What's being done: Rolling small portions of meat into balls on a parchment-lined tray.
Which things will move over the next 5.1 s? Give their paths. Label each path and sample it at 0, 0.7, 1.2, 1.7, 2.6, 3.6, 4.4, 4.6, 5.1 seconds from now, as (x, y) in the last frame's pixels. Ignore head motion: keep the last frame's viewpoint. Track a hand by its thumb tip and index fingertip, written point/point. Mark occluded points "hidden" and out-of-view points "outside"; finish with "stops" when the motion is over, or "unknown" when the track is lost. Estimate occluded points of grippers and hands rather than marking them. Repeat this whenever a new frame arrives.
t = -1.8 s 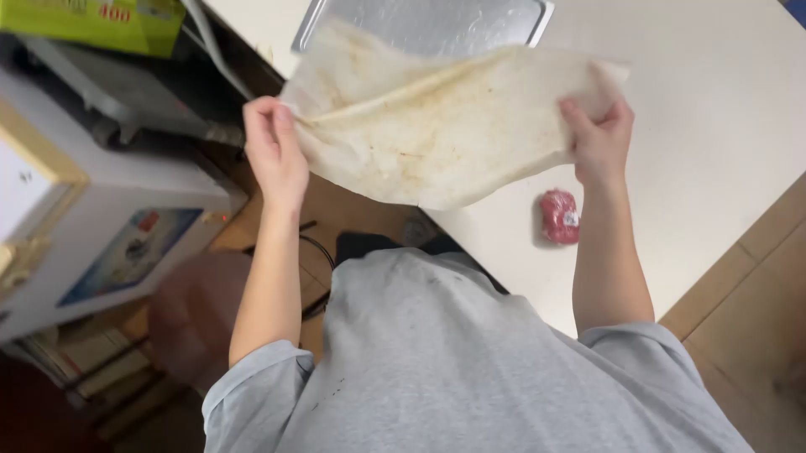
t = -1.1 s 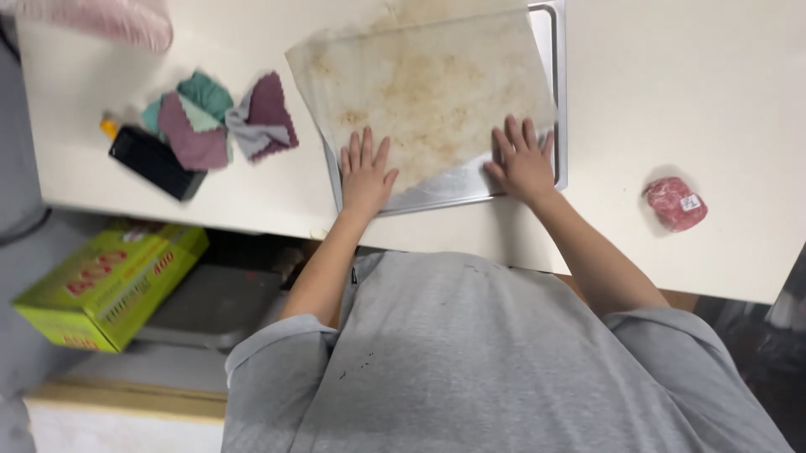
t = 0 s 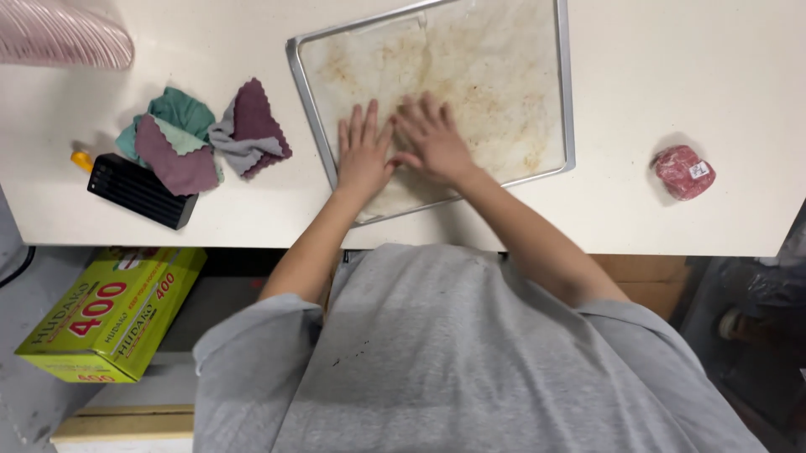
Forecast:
stained parchment sheet: (438, 94) (426, 121) stops
block of red ground meat: (684, 171) (684, 171) (684, 171) (677, 171) (557, 213) (479, 236) (470, 231) (456, 195) (453, 203)
clear plastic wrap: (689, 171) (689, 171) (689, 171) (687, 173) (570, 226) (473, 244) (462, 236) (445, 208) (433, 224)
left hand: (400, 161)/(396, 120) (404, 155)/(396, 159) (510, 267)/(502, 264) (661, 233)/(645, 222) (601, 212)/(591, 200) (431, 204)/(443, 215) (465, 273)/(461, 270) (441, 244)/(439, 240) (430, 180)/(434, 179)
right hand: (406, 152)/(403, 108) (603, 234)/(586, 250) (595, 305)/(592, 311) (699, 215)/(750, 179) (652, 218)/(591, 208) (500, 261)/(492, 214) (506, 231)/(462, 212) (479, 216)/(474, 189) (459, 241)/(483, 190)

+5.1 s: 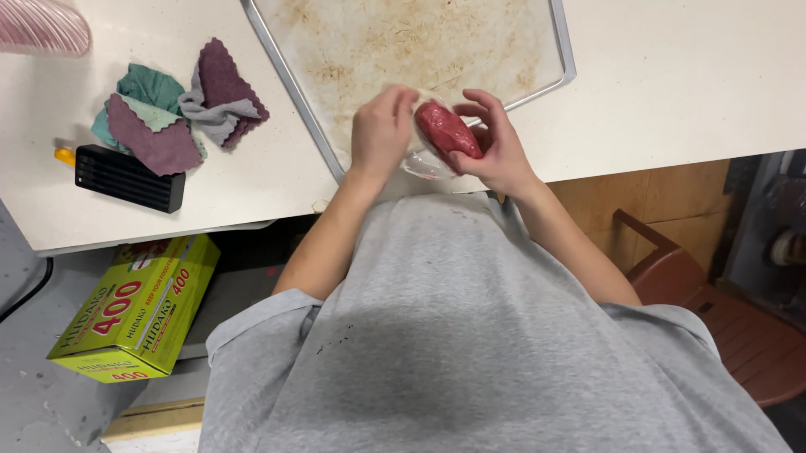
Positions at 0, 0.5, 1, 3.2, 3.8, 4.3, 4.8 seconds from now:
block of red ground meat: (447, 135) (482, 131) (481, 164) (506, 27) stops
clear plastic wrap: (426, 154) (450, 158) (462, 169) (460, 19) stops
left hand: (410, 95)/(414, 95) (454, 142)/(447, 142) (447, 126)/(441, 165) unknown
right hand: (452, 158)/(469, 95) (510, 114)/(469, 112) (509, 120)/(462, 137) (565, 34)/(539, 40) (484, 153)/(486, 147) (517, 3)/(522, 4) (509, 1)/outside

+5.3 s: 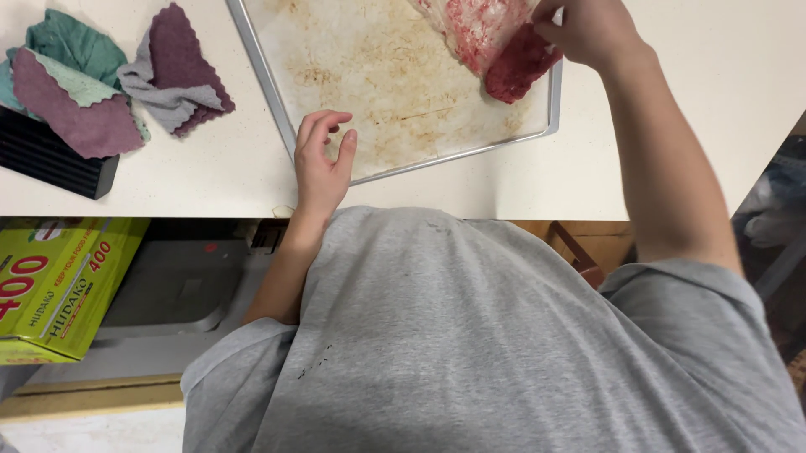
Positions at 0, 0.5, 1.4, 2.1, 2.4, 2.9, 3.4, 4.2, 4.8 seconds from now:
small red meatball: (549, 30) (457, 130) (416, 192) (403, 179) (384, 193) (382, 195) (393, 202) (394, 203) (386, 198)
left hand: (354, 133)/(349, 118) (453, 146)/(451, 111) (417, 204)/(417, 185) (372, 175)/(418, 132) (326, 123)/(402, 109) (339, 123)/(396, 114) (359, 129)/(412, 115) (394, 156)/(423, 118) (360, 138)/(402, 120)
right hand: (549, 29)/(543, 27) (478, 117)/(471, 109) (434, 177)/(423, 175) (418, 189)/(411, 177) (394, 234)/(385, 207) (398, 225)/(393, 214) (401, 224)/(396, 210) (399, 232)/(400, 203) (400, 265)/(406, 218)

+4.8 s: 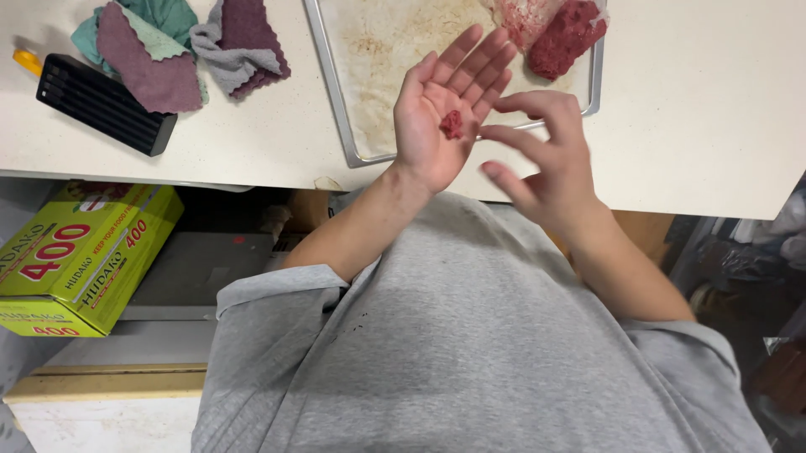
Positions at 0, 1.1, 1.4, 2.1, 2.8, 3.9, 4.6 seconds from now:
small red meatball: (452, 125) (465, 137) (469, 140) (478, 131) (463, 111) (480, 132) (490, 127)
left hand: (432, 60)/(477, 36) (423, 39)/(478, 2) (432, 49)/(481, 13) (439, 56)/(486, 26) (431, 64)/(494, 48) (436, 59)/(504, 41) (431, 56)/(502, 36)
right hand: (474, 176)/(479, 131) (478, 215)/(459, 90) (491, 160)/(481, 64) (519, 174)/(489, 64) (509, 183)/(495, 100) (482, 146)/(485, 128) (488, 137)/(493, 125)

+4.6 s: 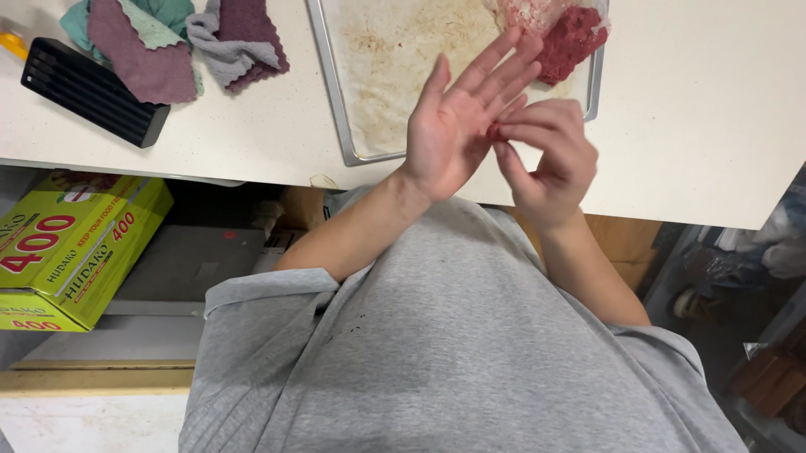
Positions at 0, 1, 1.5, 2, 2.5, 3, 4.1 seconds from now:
small red meatball: (495, 131) (507, 93) (459, 125) (464, 128) (457, 127) hidden hidden
left hand: (437, 56)/(510, 39) (467, 79)/(506, 52) (427, 50)/(500, 36) (433, 52)/(506, 40) (411, 49)/(489, 35) (425, 46)/(485, 9) (391, 38)/outside
right hand: (492, 140)/(498, 129) (507, 100)/(522, 82) (477, 164)/(468, 136) (477, 144)/(479, 121) (465, 183)/(476, 112) (463, 207)/(467, 84) (463, 198)/(465, 79)

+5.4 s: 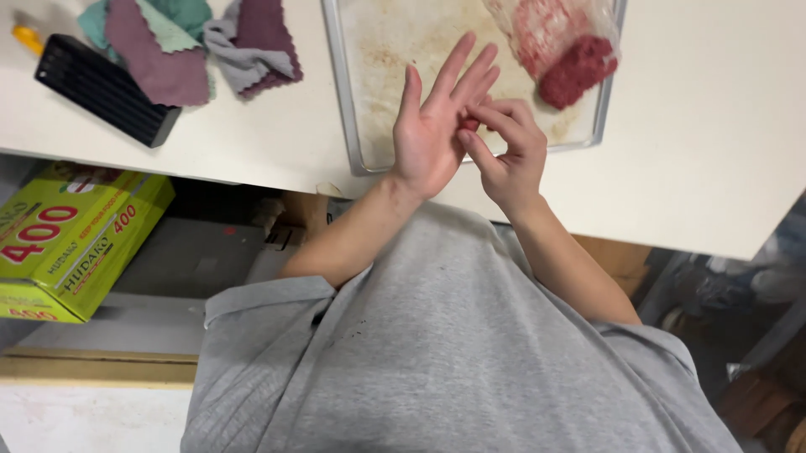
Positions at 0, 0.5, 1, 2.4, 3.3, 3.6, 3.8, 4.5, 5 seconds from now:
small red meatball: (469, 125) outside outside outside stops
small red meatball: hidden hidden hidden hidden (624, 37) (498, 155) (499, 167) (505, 181) (541, 163)
left hand: (402, 68)/(466, 37) (413, 69)/(392, 36) (388, 41)/(371, 10) (459, 134)/(466, 112) (440, 152)/(437, 129) (464, 106)/(515, 93) (474, 108)/(533, 99) (506, 151)/(526, 121) (533, 171)/(539, 154)
right hand: (459, 134)/(470, 105) outside outside (613, 73)/(621, 61) (615, 51)/(615, 40) (510, 164)/(510, 138) (501, 176)/(509, 163) (498, 192)/(510, 164) (543, 168)/(544, 160)

